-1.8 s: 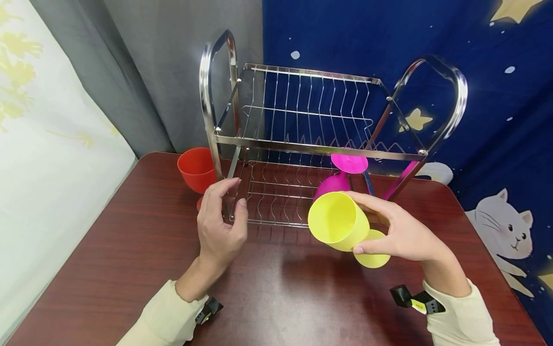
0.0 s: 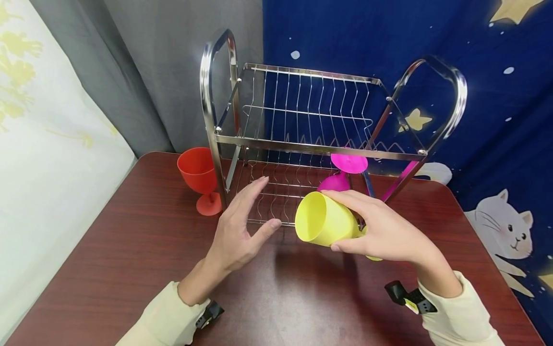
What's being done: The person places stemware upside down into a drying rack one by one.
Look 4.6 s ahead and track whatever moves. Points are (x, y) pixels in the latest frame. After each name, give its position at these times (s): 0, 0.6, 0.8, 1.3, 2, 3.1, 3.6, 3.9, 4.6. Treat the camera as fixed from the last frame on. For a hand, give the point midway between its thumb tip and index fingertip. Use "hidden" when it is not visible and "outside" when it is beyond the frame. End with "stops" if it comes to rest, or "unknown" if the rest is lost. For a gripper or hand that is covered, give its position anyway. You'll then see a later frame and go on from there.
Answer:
yellow plastic goblet: (331, 222) (327, 223) (324, 224) (321, 224) (318, 225) (316, 227) (315, 225) stops
left hand: (267, 201) (281, 209) (283, 210) (290, 212) (296, 217) (298, 223) (296, 219) (293, 216) (286, 207)
right hand: (323, 222) (315, 224) (313, 224) (308, 225) (304, 226) (305, 225) (303, 226) (301, 226) (310, 221)

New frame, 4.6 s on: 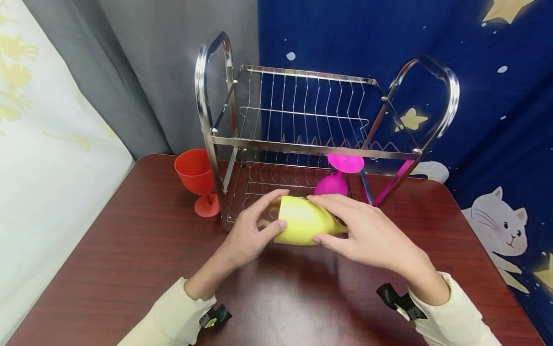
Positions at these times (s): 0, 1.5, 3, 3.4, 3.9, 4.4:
yellow plastic goblet: (309, 222) (313, 241) (308, 228) (308, 225) (311, 218) (313, 210)
left hand: (283, 207) (283, 208) (278, 202) (279, 202) (274, 197) (266, 196)
right hand: (306, 220) (317, 222) (319, 233) (324, 230) (321, 221) (319, 214)

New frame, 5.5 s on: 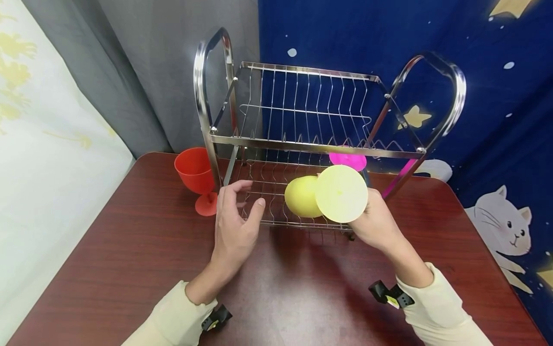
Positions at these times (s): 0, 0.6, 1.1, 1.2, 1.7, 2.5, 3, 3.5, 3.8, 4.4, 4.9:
yellow plastic goblet: (316, 196) (316, 194) (313, 192) (313, 192) (311, 192) (310, 193) (307, 193) (302, 193) (301, 193) stops
left hand: (251, 192) (242, 190) (233, 189) (230, 189) (219, 187) (213, 181) stops
right hand: (328, 198) (328, 197) (326, 195) (325, 195) (322, 194) (319, 193) (315, 192) (309, 192) (306, 192) (303, 192) (300, 186)

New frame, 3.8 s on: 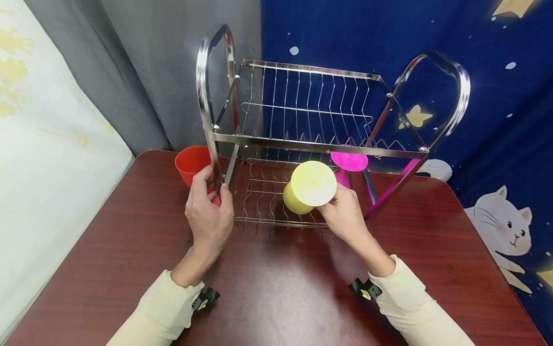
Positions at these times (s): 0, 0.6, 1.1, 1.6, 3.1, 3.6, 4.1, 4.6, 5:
left hand: (212, 176) (212, 177) (212, 177) (212, 177) (213, 177) (201, 179) (186, 175) (180, 168) (182, 168)
right hand: (307, 191) (305, 191) (301, 186) (297, 183) (307, 175) (318, 177) (345, 176) (367, 174) (390, 176)

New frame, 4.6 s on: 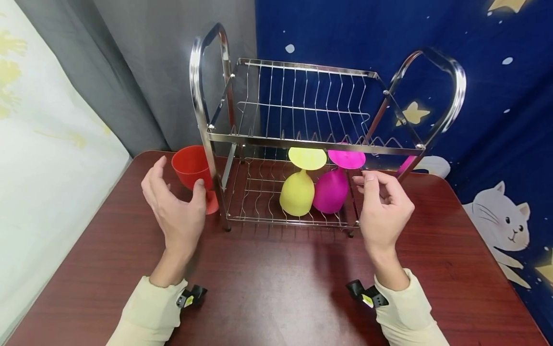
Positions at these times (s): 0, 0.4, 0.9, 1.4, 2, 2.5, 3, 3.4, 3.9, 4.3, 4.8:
red plastic goblet: (195, 174) (195, 174) (195, 174) (195, 174) (201, 173) (202, 173) (202, 173) (201, 178) (203, 182) (204, 187) (204, 188)
left hand: (177, 169) (178, 168) (179, 168) (184, 170) (188, 167) (189, 166) (188, 167) (185, 173) (187, 178) (189, 182) (185, 185)
right hand: (364, 172) (387, 174) (403, 173) (393, 169) stops

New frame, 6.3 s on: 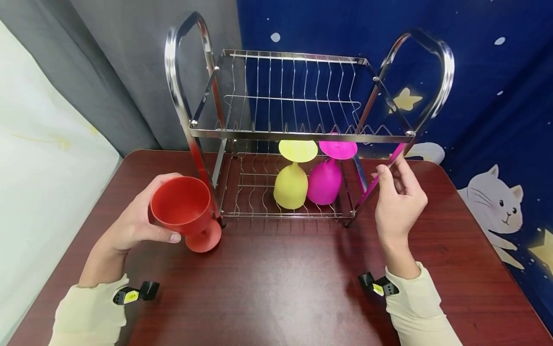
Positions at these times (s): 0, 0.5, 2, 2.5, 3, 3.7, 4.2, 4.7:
red plastic goblet: (186, 210) (195, 218) (210, 219) (213, 218) (218, 217) (231, 216) (240, 215) (245, 212)
left hand: (175, 207) (185, 213) (200, 216) (204, 215) (208, 213) (222, 213) (230, 212) (235, 210)
right hand: (383, 157) (384, 158) (383, 160) (387, 163) (391, 172) (356, 184) (332, 191) (302, 199)

